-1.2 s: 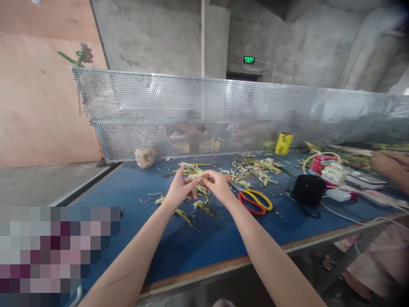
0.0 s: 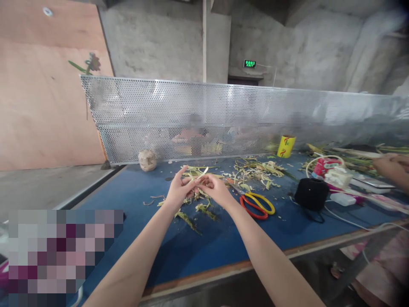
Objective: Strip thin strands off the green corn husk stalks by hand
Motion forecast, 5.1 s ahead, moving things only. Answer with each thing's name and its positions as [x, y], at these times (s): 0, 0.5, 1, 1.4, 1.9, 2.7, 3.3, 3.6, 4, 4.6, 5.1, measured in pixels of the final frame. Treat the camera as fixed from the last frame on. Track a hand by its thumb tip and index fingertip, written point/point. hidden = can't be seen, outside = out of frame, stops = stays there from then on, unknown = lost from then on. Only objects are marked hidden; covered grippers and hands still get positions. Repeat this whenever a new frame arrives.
left hand: [200, 180]/[188, 166] [200, 181]/[190, 165] [198, 179]/[189, 166] [200, 181]/[185, 163] [197, 179]/[181, 162] [205, 189]/[198, 173] [198, 180]/[190, 169] [199, 180]/[192, 168] [195, 176]/[186, 161] [201, 182]/[188, 165] [201, 181]/[190, 168]
right hand: [198, 186]/[199, 182] [201, 187]/[204, 193] [199, 185]/[200, 181] [198, 184]/[198, 185] [196, 184]/[196, 186] [202, 179]/[202, 181] [200, 181]/[203, 189] [201, 181]/[205, 187] [202, 179]/[203, 183] [202, 178]/[197, 176] [202, 178]/[196, 179]

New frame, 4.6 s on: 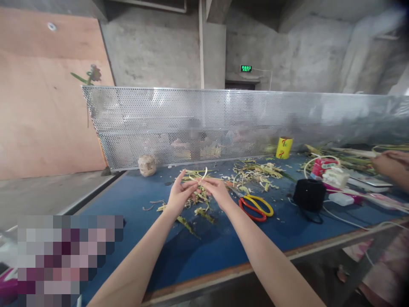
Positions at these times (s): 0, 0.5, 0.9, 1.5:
left hand: [199, 186]/[186, 170] [199, 185]/[189, 172] [205, 191]/[196, 174] [200, 189]/[188, 170]
right hand: [201, 182]/[196, 180] [200, 182]/[194, 183] [202, 181]/[199, 183] [200, 188]/[202, 195]

